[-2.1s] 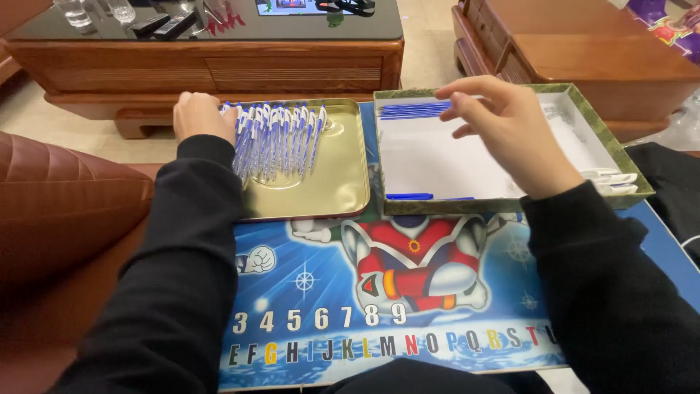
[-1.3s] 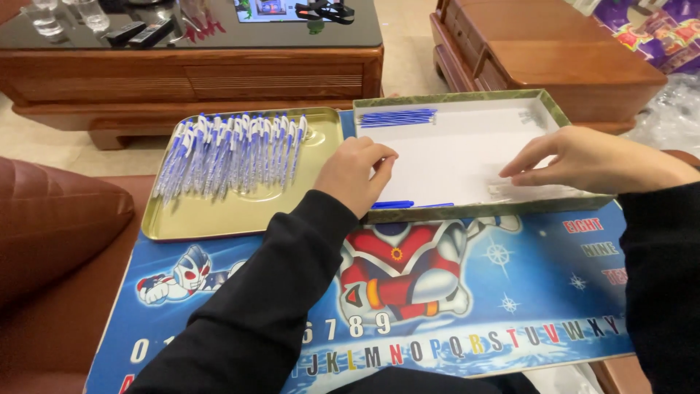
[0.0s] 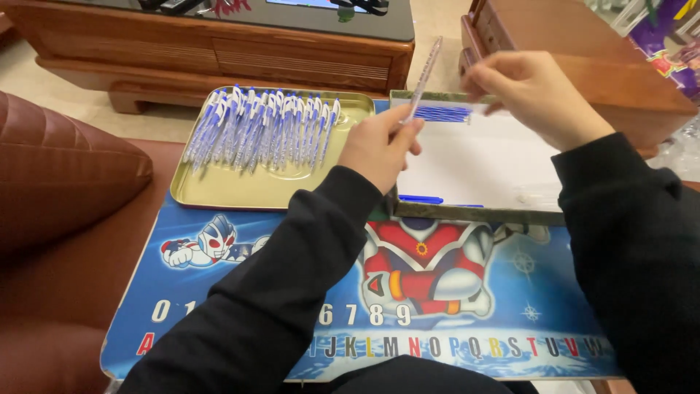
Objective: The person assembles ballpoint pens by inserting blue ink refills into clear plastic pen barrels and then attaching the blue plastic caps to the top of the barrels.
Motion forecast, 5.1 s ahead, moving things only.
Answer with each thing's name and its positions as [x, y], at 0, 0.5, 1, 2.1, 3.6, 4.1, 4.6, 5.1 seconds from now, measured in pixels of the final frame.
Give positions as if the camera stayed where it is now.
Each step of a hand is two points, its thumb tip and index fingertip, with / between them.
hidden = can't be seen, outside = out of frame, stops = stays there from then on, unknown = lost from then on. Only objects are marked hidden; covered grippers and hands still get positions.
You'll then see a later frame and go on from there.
clear pen barrel with white clip: [422, 85] [385, 100] [425, 117] [418, 139] [422, 131] [325, 77] [322, 58] [387, 121]
left hand: [415, 121]/[424, 113] [392, 102]/[394, 97] [440, 123]/[432, 107] [438, 141]/[417, 139] [431, 139]/[426, 123] [295, 48]/[299, 55] [323, 57]/[323, 64] [400, 119]/[392, 119]
right hand: [472, 74]/[462, 89] [479, 125]/[481, 126] [464, 132]/[461, 113] [455, 121]/[446, 117] [455, 120]/[446, 121] [444, 124]/[442, 121] [423, 115]/[428, 114] [501, 99]/[490, 79]

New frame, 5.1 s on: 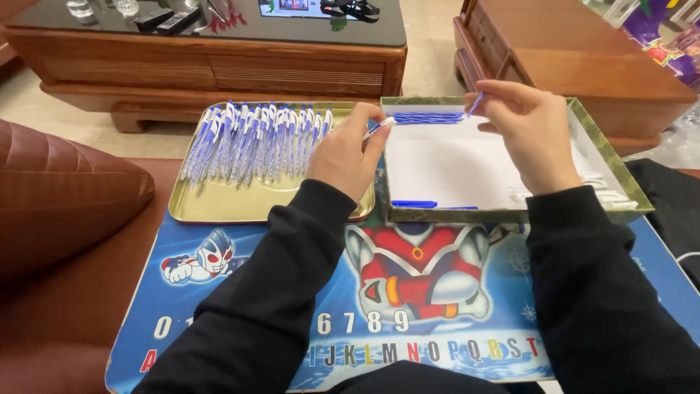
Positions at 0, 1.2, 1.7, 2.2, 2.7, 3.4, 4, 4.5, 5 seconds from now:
clear pen barrel with white clip: [374, 130] [392, 140] [386, 136] [383, 126] [316, 94] [317, 98] [359, 89] [372, 105] [375, 132]
blue ink refill: [476, 104] [477, 86] [429, 108] [374, 137] [329, 114] [327, 125] hidden hidden hidden
blue plastic pen cap: hidden hidden hidden hidden hidden hidden hidden [413, 202] [406, 175]
left hand: [386, 128]/[379, 128] [395, 142]/[401, 128] [393, 138]/[397, 122] [390, 132]/[388, 114] [300, 72]/[311, 62] [308, 76]/[313, 69] [364, 102]/[359, 92] [377, 117]/[370, 99] [381, 137]/[383, 115]
right hand: [484, 103]/[472, 84] [466, 88]/[466, 84] [419, 117]/[410, 112] [572, 131]/[571, 155] [404, 177]/[403, 172] [398, 201]/[404, 202] [456, 159]/[456, 165] [408, 195]/[401, 196] [411, 180]/[411, 173]

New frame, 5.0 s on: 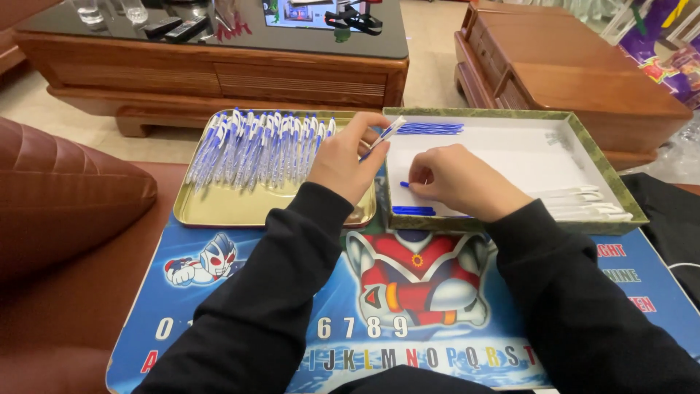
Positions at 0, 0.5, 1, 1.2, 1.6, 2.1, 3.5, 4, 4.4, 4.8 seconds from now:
clear pen barrel with white clip: [377, 141] [387, 153] [385, 160] [383, 154] [379, 154] [376, 153] [399, 151] [419, 137] [377, 134] [334, 130]
blue plastic pen cap: [407, 184] [428, 148] [432, 129] [430, 128] [422, 130] [420, 130] [418, 138] [433, 131] [389, 112] [343, 92]
left hand: [384, 146]/[386, 125] [394, 155]/[414, 131] [409, 154]/[407, 144] [405, 147]/[403, 141] [403, 146]/[401, 140] [400, 138]/[400, 134] [404, 154]/[413, 133] [423, 147]/[414, 134] [428, 188]/[440, 166] [342, 104]/[338, 136]
right hand: [412, 188]/[412, 182] [419, 158]/[424, 145] [441, 119]/[440, 114] [437, 122]/[435, 113] [430, 125]/[426, 111] [428, 128]/[433, 115] [425, 134]/[428, 131] [516, 99]/[493, 88] [466, 114]/[458, 77] [546, 84]/[521, 70]

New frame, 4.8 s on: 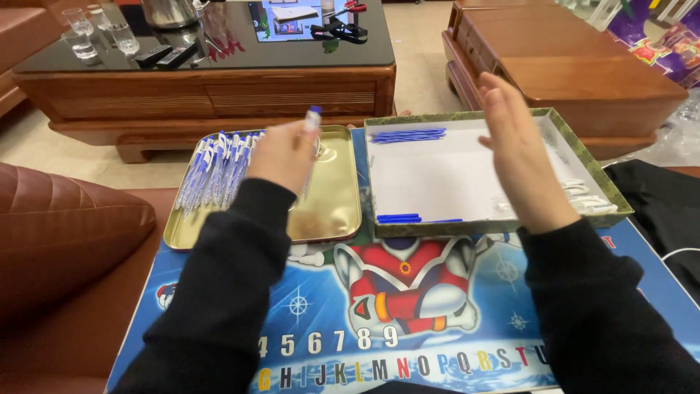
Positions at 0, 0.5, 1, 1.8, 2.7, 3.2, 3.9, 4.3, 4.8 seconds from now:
clear pen barrel with white clip: hidden hidden hidden [331, 127] [366, 146] [374, 152] [363, 147] [355, 135] [348, 140]
left hand: [314, 122]/[314, 153] [289, 141]/[268, 146] [370, 156]/[365, 167] [321, 147]/[325, 132] [366, 155]/[362, 148] [376, 155]/[369, 154] [374, 152]/[365, 143] [352, 146]/[345, 146] [352, 147]/[342, 143]
right hand: [493, 92]/[478, 77] [548, 128]/[549, 136] [548, 187]/[545, 189] [373, 170]/[371, 156] [383, 136]/[385, 130] [394, 137]/[394, 127] [391, 137]/[389, 128] [432, 105]/[435, 108] [402, 141]/[402, 141]

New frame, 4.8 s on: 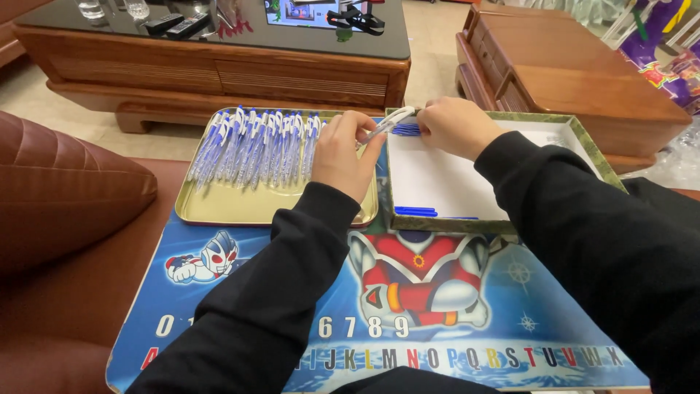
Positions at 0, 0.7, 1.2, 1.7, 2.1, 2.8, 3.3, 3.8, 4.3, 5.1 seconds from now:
clear pen barrel with white clip: [380, 128] [388, 136] [401, 146] [402, 147] [395, 145] [389, 143] [389, 141] [414, 117] [426, 116] [442, 111]
blue ink refill: hidden [515, 98] [489, 100] [490, 102] [462, 119] [383, 149] [382, 147] [401, 124] hidden hidden
blue plastic pen cap: hidden hidden hidden hidden hidden [419, 212] [426, 157] [513, 98] [518, 97] [514, 92]
left hand: [382, 136]/[373, 131] [387, 144]/[380, 140] [400, 152]/[398, 142] [403, 154]/[401, 143] [402, 151]/[397, 140] [396, 148]/[390, 138] [394, 146]/[390, 136] [418, 122]/[417, 117] [424, 122]/[427, 114] [442, 118]/[443, 107]
right hand: [425, 136]/[425, 136] [521, 90]/[501, 79] [473, 112]/[467, 111] [476, 109]/[472, 115] [437, 129]/[434, 125] [408, 205]/[406, 196] [430, 165]/[421, 141] [504, 90]/[492, 67] [496, 96]/[492, 101] [540, 77]/[533, 84]

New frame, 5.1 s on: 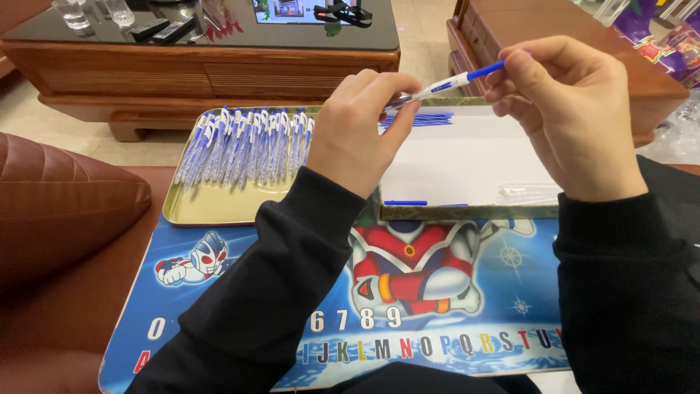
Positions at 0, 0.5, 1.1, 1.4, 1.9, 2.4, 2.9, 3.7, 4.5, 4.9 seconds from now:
clear pen barrel with white clip: [416, 96] [415, 96] [419, 88] [423, 79] [422, 86] [195, 122] hidden hidden hidden hidden
blue plastic pen cap: [486, 71] [473, 76] [468, 76] [478, 72] [477, 79] [204, 99] hidden hidden hidden hidden
clear pen barrel with white clip: hidden hidden hidden hidden hidden hidden hidden [503, 128] [371, 105] [373, 97]
left hand: [416, 103]/[416, 92] [416, 102]/[416, 89] [415, 96]/[414, 84] [411, 82]/[412, 80] [417, 91]/[410, 83] [189, 127]/[191, 125] [277, 105]/[286, 109] [429, 150]/[428, 144] [353, 83]/[382, 91] [377, 121]/[354, 80]
right hand: [510, 54]/[504, 62] [489, 68]/[470, 67] [501, 80]/[474, 100] [533, 70]/[499, 74] [540, 75]/[506, 79] [562, 74]/[529, 90] [578, 154]/[582, 163] [511, 137]/[504, 139] [559, 139]/[559, 146] [583, 144]/[564, 159]

